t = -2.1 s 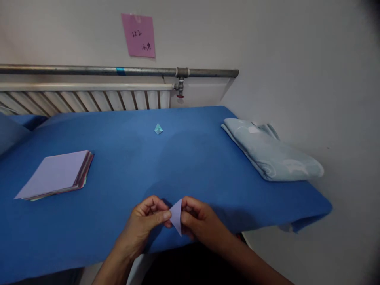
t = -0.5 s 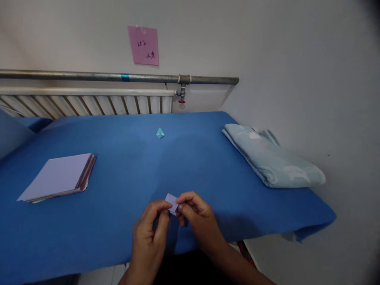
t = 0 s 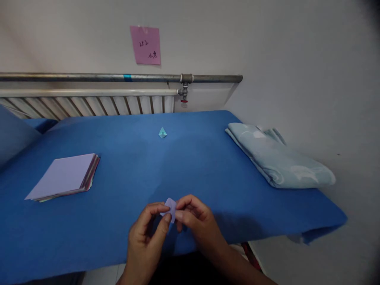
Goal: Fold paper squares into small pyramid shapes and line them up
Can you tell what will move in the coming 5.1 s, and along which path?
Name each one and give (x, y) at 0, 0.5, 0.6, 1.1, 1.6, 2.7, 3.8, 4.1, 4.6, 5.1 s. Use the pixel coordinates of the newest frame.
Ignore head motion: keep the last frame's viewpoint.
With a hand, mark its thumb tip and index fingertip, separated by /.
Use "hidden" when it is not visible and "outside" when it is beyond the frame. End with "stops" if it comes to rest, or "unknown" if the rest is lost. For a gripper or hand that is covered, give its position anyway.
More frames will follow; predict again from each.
folded lavender paper: (170, 209) (168, 208) (168, 208) (168, 208) (167, 210) (171, 220) stops
left hand: (168, 215)/(167, 210) (166, 209)/(166, 220) (166, 208)/(167, 218) (167, 207)/(166, 224) (166, 204)/(160, 219) (164, 226)/(173, 219) (166, 223)/(171, 221) (166, 222)/(169, 221) stops
right hand: (176, 213)/(178, 211) (168, 220)/(170, 206) (168, 219)/(170, 208) (170, 215)/(171, 226) (179, 208)/(182, 217) (176, 228)/(170, 221) (176, 221)/(174, 224) (177, 217)/(175, 223) stops

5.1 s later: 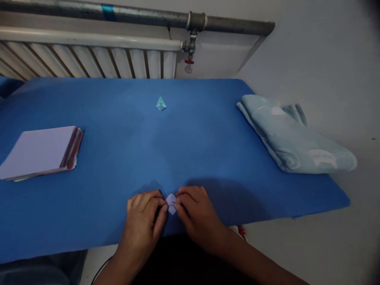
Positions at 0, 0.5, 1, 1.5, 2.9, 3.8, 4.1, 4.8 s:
folded lavender paper: (171, 203) (171, 204) (172, 203) (171, 204) (175, 208) (177, 196) (176, 197) (175, 204)
left hand: (164, 205)/(167, 204) (166, 202)/(167, 204) (166, 198)/(165, 203) (165, 198)/(162, 200) (172, 210)/(171, 205) (176, 200)/(174, 206) (170, 198)/(174, 196) (166, 212)/(175, 204)
right hand: (179, 201)/(175, 206) (179, 201)/(177, 206) (178, 199)/(177, 204) (178, 199)/(178, 203) (180, 209)/(177, 196) (182, 199)/(182, 211) (185, 199)/(181, 203) (188, 210)/(178, 206)

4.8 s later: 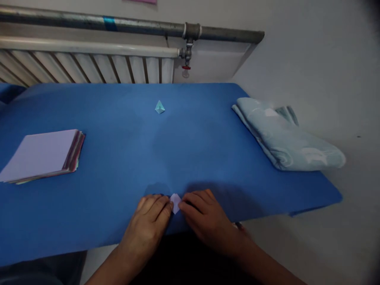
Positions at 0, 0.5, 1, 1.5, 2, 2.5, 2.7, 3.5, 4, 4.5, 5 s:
left hand: (167, 211)/(175, 203) (167, 209)/(175, 205) (170, 202)/(173, 203) (170, 201)/(173, 203) (173, 206)/(178, 208) (173, 202)/(173, 206) (174, 201)/(172, 208) (169, 217)/(184, 207) (163, 222)/(177, 207) (159, 224)/(175, 207) (170, 203)/(171, 196)
right hand: (187, 208)/(177, 205) (185, 206)/(180, 207) (183, 201)/(183, 206) (185, 202)/(182, 205) (187, 206)/(184, 207) (186, 203)/(186, 208) (186, 202)/(186, 206) (185, 200)/(188, 204) (188, 200)/(190, 204) (189, 198)/(189, 203) (185, 203)/(181, 196)

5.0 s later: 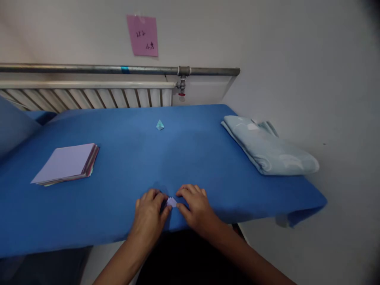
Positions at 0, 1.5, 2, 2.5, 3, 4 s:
folded lavender paper: (172, 202) (188, 244) (185, 250) (182, 237) (180, 235) (175, 234)
left hand: (166, 203)/(168, 198) (185, 242)/(183, 241) (183, 241)/(181, 246) (172, 234)/(175, 227) (174, 239)/(177, 226) (166, 223)/(171, 221)
right hand: (179, 203)/(176, 197) (192, 246)/(184, 247) (188, 241)/(184, 247) (194, 230)/(190, 233) (193, 234)/(187, 239) (185, 236)/(173, 234)

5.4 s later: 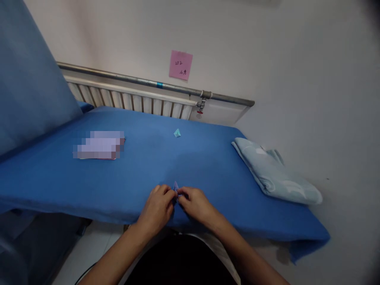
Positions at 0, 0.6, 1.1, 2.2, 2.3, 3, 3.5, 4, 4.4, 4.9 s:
folded lavender paper: (176, 189) (177, 194) (177, 196) (180, 195) (180, 195) (182, 195) stops
left hand: (169, 201)/(178, 199) (171, 197)/(174, 199) (171, 194)/(174, 195) (176, 186)/(180, 189) (176, 186)/(178, 190) (178, 186)/(175, 190) (176, 186)/(176, 187) (178, 193)/(183, 191) (183, 195)/(182, 196) (179, 193)/(182, 195)
right hand: (181, 196)/(173, 198) (182, 191)/(177, 198) (181, 192)/(175, 195) (197, 195)/(191, 195) (194, 196)/(189, 194) (186, 203)/(186, 207) (192, 200)/(184, 195) (194, 197)/(187, 196) (193, 197)/(186, 196) (189, 194)/(187, 198)

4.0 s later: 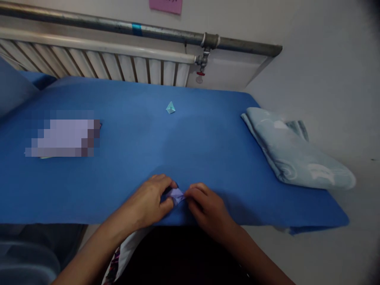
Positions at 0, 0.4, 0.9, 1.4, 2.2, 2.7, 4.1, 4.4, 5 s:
folded lavender paper: (176, 196) (178, 195) (179, 195) (178, 194) (179, 189) (183, 194) (184, 195) stops
left hand: (171, 196)/(178, 192) (178, 196)/(178, 196) (173, 194)/(177, 196) (174, 195)/(179, 195) (174, 196)/(178, 198) (178, 198)/(178, 202) (177, 188)/(178, 193) (179, 192)/(180, 190) (176, 189)/(174, 191)
right hand: (192, 198)/(183, 198) (191, 198)/(182, 198) (185, 195)/(183, 201) (183, 194)/(182, 201) (183, 200)/(181, 198) (190, 199)/(187, 199) (188, 189)/(187, 196) (197, 190)/(189, 186) (206, 201)/(198, 196)

